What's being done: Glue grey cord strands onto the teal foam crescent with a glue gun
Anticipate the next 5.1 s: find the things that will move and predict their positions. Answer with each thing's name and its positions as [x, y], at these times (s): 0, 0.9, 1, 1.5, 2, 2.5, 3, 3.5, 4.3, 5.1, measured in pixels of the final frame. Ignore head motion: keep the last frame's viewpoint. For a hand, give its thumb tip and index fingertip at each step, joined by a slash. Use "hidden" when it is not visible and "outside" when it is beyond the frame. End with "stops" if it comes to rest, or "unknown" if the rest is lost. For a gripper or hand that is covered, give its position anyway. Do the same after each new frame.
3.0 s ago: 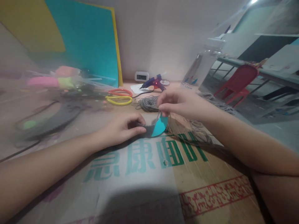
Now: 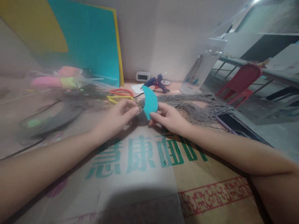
left hand: [139, 109]/[138, 109] [143, 119]/[140, 123] [144, 120]/[139, 124] [143, 118]/[138, 123] [142, 115]/[138, 122] [140, 109]/[137, 120] [134, 105]/[134, 112] [135, 104]/[134, 106] [141, 111]/[138, 113] [142, 116]/[138, 121]
right hand: [150, 115]/[149, 114] [148, 119]/[146, 118] [148, 118]/[147, 119] [148, 119]/[148, 121] [148, 119]/[148, 121] [149, 118]/[148, 119] [149, 114]/[149, 115] [150, 112]/[149, 112] [150, 113]/[150, 114] [149, 116]/[149, 119]

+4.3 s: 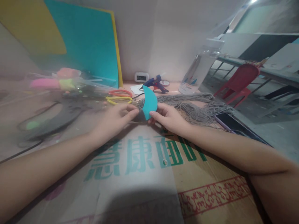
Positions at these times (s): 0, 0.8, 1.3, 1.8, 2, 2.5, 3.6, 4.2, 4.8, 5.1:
teal foam crescent partly wrapped in cord: [149, 107] [147, 113] [147, 112] [148, 113] [148, 113] [147, 115] [150, 107] [151, 115] [151, 119] [150, 122]
left hand: [140, 112]/[137, 114] [141, 117]/[137, 122] [142, 116]/[137, 123] [142, 119]/[139, 123] [142, 118]/[138, 121] [140, 116]/[137, 121] [136, 106]/[133, 101] [130, 113]/[138, 107] [139, 114]/[140, 107] [139, 113]/[141, 108]
right hand: [149, 113]/[149, 114] [148, 117]/[148, 120] [148, 116]/[148, 119] [148, 115]/[150, 119] [148, 116]/[152, 121] [148, 117]/[150, 122] [152, 108]/[151, 110] [157, 109]/[149, 104] [152, 111]/[144, 103] [156, 108]/[150, 105]

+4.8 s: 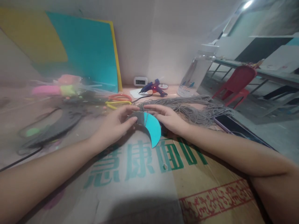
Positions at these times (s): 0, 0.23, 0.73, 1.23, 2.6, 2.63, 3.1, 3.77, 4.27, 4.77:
teal foam crescent partly wrapped in cord: [150, 123] [150, 126] [149, 120] [150, 119] [147, 120] [147, 120] [145, 119] stops
grey cord strand: [147, 118] [147, 118] [160, 121] [146, 133] stops
dark blue glue gun: [152, 87] [152, 87] [152, 87] [152, 87] [173, 91] [175, 95] [172, 116] [168, 122] [168, 122] hidden
left hand: [138, 118]/[139, 111] [138, 118]/[140, 112] [136, 117]/[137, 109] [138, 117]/[136, 121] [137, 116]/[132, 123] [136, 115]/[132, 123] [134, 115]/[128, 123] stops
right hand: [151, 115]/[143, 107] [155, 112]/[149, 109] [178, 122]/[180, 129] [172, 98]/[173, 100] [163, 100]/[162, 102] [165, 103]/[164, 105] [165, 123]/[168, 124] [161, 129]/[167, 127] [160, 130]/[168, 127] unknown

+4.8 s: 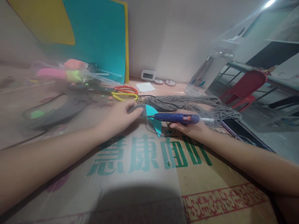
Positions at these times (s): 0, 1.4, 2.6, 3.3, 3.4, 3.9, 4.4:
teal foam crescent partly wrapped in cord: [151, 114] [153, 117] [155, 120] [156, 121] [156, 120] [158, 120] [158, 121]
dark blue glue gun: hidden [177, 116] [178, 116] [180, 113] [183, 110] [199, 79] [163, 73]
left hand: [143, 110]/[134, 115] [145, 111]/[138, 117] [147, 113]/[141, 118] [147, 114]/[141, 119] stops

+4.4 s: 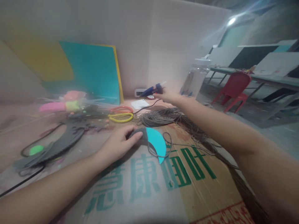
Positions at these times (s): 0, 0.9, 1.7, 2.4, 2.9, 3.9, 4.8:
teal foam crescent partly wrapped in cord: [154, 138] [140, 111] [152, 135] [153, 147] [153, 151] [154, 148] [154, 150]
grey cord strand: [155, 151] [149, 122] [154, 133] [153, 132] [152, 133] [151, 135] [150, 138]
dark blue glue gun: [154, 90] [152, 99] stops
left hand: [142, 133]/[137, 140] [134, 121]/[131, 123] [141, 131]/[138, 137] [143, 138]/[138, 146] [145, 138]/[137, 147] [143, 135]/[138, 144] [145, 138]/[138, 146]
right hand: [154, 96]/[153, 94] [158, 122]/[151, 118] [161, 130]/[156, 130] [158, 123]/[155, 125] [156, 123]/[154, 126] [162, 122]/[154, 115] [152, 133]/[152, 135]

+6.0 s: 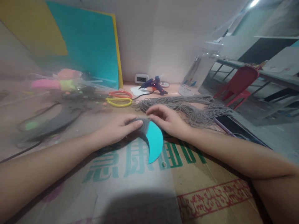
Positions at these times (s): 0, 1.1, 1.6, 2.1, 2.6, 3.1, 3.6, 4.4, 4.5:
teal foam crescent partly wrapped in cord: [153, 134] [149, 122] [149, 120] [149, 121] [147, 122] [148, 120] [146, 123] [153, 118] [153, 119]
left hand: [143, 122]/[137, 130] [140, 116]/[145, 117] [140, 116]/[140, 121] [144, 122]/[141, 121] [143, 123]/[139, 126] [143, 118]/[139, 124] [136, 112]/[133, 119] [141, 116]/[140, 120] [141, 117]/[141, 120]
right hand: [151, 117]/[149, 115] [153, 117]/[157, 124] [154, 116]/[159, 123] [153, 117]/[157, 124] [151, 122]/[153, 125] [147, 123]/[152, 130] [147, 124]/[150, 130] [148, 121]/[152, 125] [147, 122]/[152, 125]

